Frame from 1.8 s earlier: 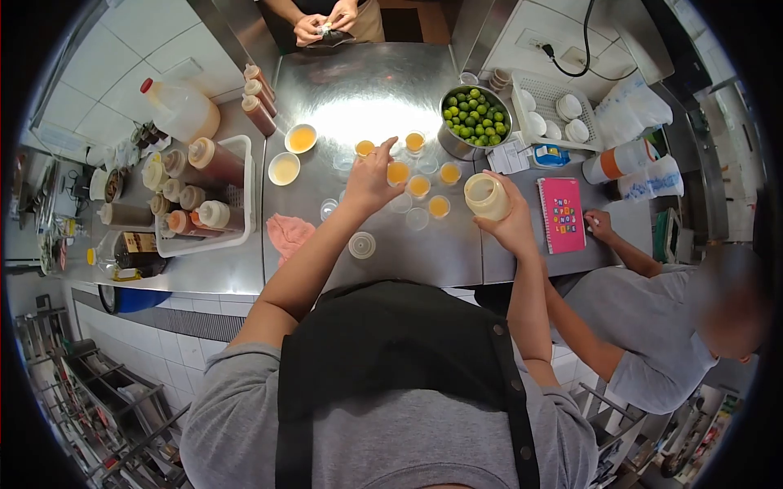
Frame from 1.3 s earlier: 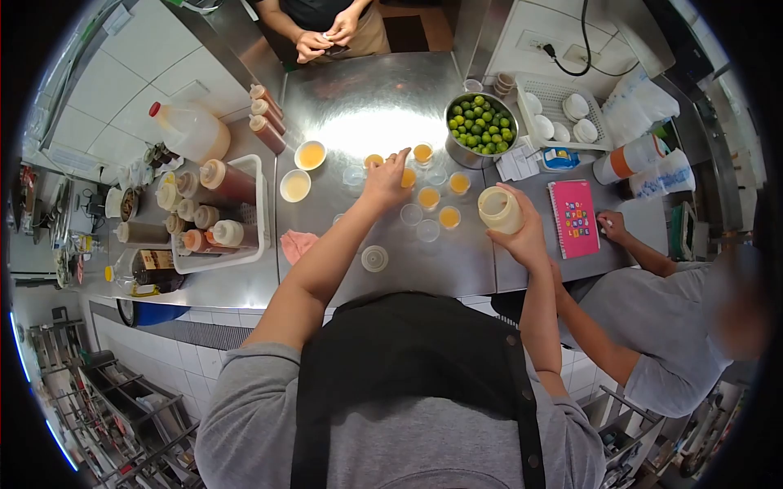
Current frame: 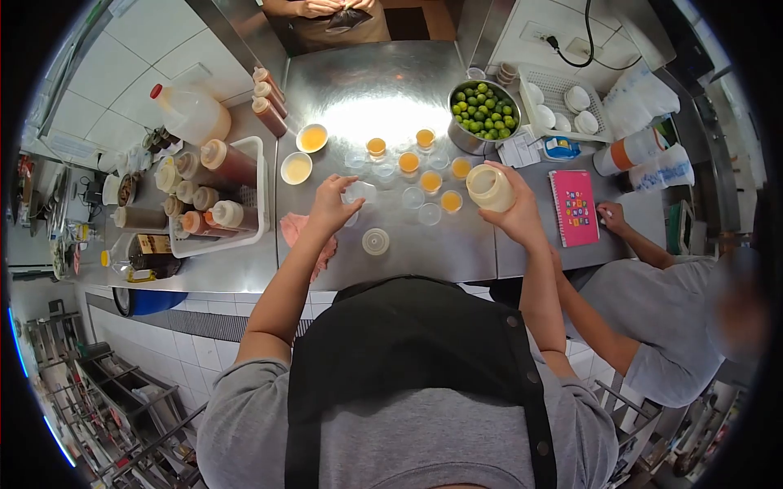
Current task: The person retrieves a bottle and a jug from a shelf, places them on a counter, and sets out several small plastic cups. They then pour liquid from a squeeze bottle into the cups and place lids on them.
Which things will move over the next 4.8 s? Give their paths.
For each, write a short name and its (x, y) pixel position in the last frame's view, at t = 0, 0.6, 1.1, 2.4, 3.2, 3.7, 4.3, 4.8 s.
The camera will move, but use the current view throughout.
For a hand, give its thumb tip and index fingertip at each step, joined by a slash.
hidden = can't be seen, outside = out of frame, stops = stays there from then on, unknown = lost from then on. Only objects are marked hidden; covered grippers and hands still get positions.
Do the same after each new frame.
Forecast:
open translucent squeeze bottle: (491, 188) (502, 186) (505, 179) (509, 188) (504, 187) (491, 189) (500, 199) (501, 199)
small clear plastic cup: (354, 193) (433, 185) (443, 182) (395, 117) (400, 110) stops
left hand: (362, 201)/(357, 178) (436, 202)/(432, 153) (447, 196)/(443, 142) (400, 126)/(394, 83) (379, 137)/(392, 105) (364, 215)/(372, 182) (367, 220)/(384, 188) (368, 220)/(371, 210)
right hand: (484, 211)/(488, 165) (485, 204)/(475, 156) (489, 194)/(472, 153) (502, 209)/(508, 163) (497, 209)/(504, 163) (488, 212)/(491, 163) (494, 221)/(498, 172) (496, 221)/(499, 174)

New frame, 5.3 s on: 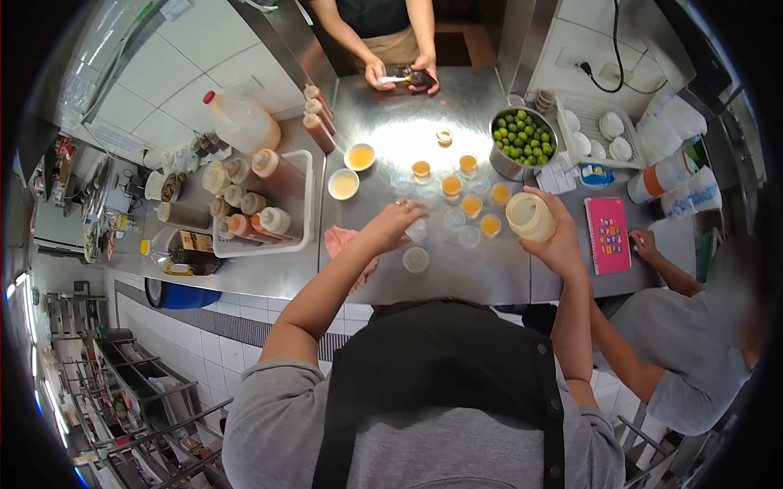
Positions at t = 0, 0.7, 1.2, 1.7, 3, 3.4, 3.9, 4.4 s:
open translucent squeeze bottle: (531, 216) (530, 215) (530, 216) (530, 217) (548, 224) (556, 219) (555, 211) (549, 212)
small clear plastic cup: (415, 229) (411, 230) (415, 226) (413, 230) (488, 217) (495, 220) (495, 215) (494, 213)
left hand: (409, 239)/(425, 213) (407, 243)/(418, 221) (416, 239)/(420, 217) (416, 243)/(420, 220) (488, 231)/(494, 168) (499, 234)/(506, 167) (498, 230)/(502, 163) (499, 227)/(501, 162)
right hand: (526, 240)/(528, 191) (525, 238)/(530, 189) (525, 240)/(529, 190) (526, 240)/(529, 191) (532, 239)/(528, 195) (537, 233)/(529, 192) (538, 225)/(524, 185) (534, 227)/(523, 185)

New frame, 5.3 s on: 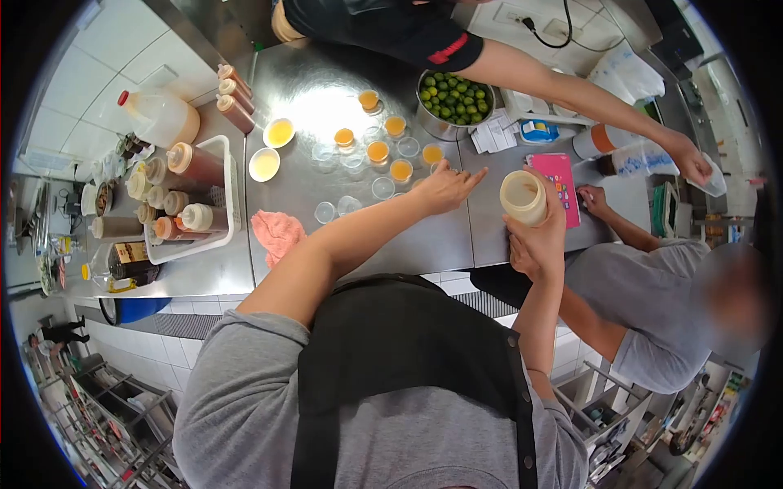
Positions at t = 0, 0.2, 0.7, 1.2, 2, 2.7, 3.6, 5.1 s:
open translucent squeeze bottle: (525, 198) (530, 205) (478, 187) (474, 189) (482, 173) (480, 165) (474, 173) (497, 173)
small clear plastic cup: (349, 205) (349, 205) (348, 208) (390, 181) (414, 182) (415, 176) (388, 188) (349, 195)
left hand: (464, 193)/(484, 168) (462, 198)/(485, 173) (349, 217)/(340, 185) (395, 197)/(388, 169) (424, 200)/(418, 170) (422, 196)/(415, 167) (399, 203)/(387, 178) (312, 213)/(295, 196)
right hand: (508, 219)/(525, 173) (511, 225)/(529, 183) (473, 209)/(480, 161) (460, 208)/(447, 160) (460, 185)/(441, 148) (458, 181)/(438, 143) (469, 195)/(470, 147) (481, 179)/(506, 138)

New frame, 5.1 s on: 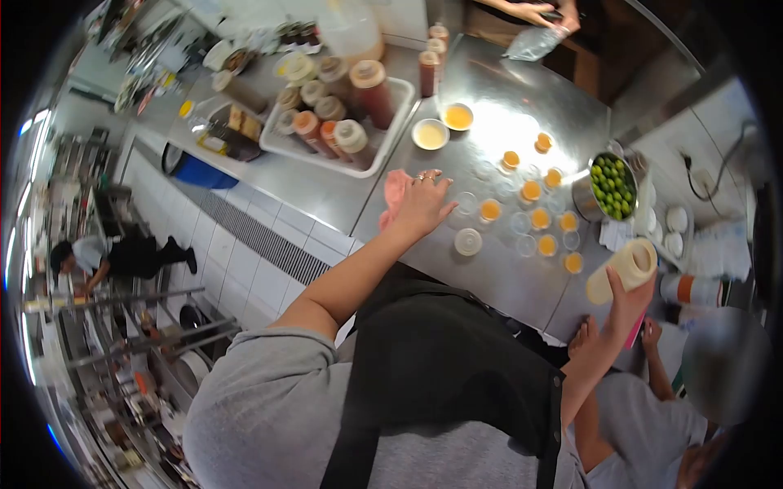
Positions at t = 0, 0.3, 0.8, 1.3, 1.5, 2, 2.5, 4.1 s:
open translucent squeeze bottle: (621, 271) (610, 253) (587, 205) (643, 273) (632, 287) (625, 271) (624, 268) (623, 265)
left hand: (456, 205)/(450, 181) (425, 208)/(418, 184) (434, 216)/(425, 189) (457, 207)/(447, 179) (459, 211)/(451, 184) (432, 203)/(420, 180) (437, 205)/(430, 184) (473, 173)/(467, 156)
right hand: (609, 269)/(641, 250) (605, 254)/(637, 229) (592, 204)/(612, 181) (644, 260)/(667, 260) (630, 274)/(654, 279) (622, 259)/(645, 268) (607, 270)/(647, 291) unknown

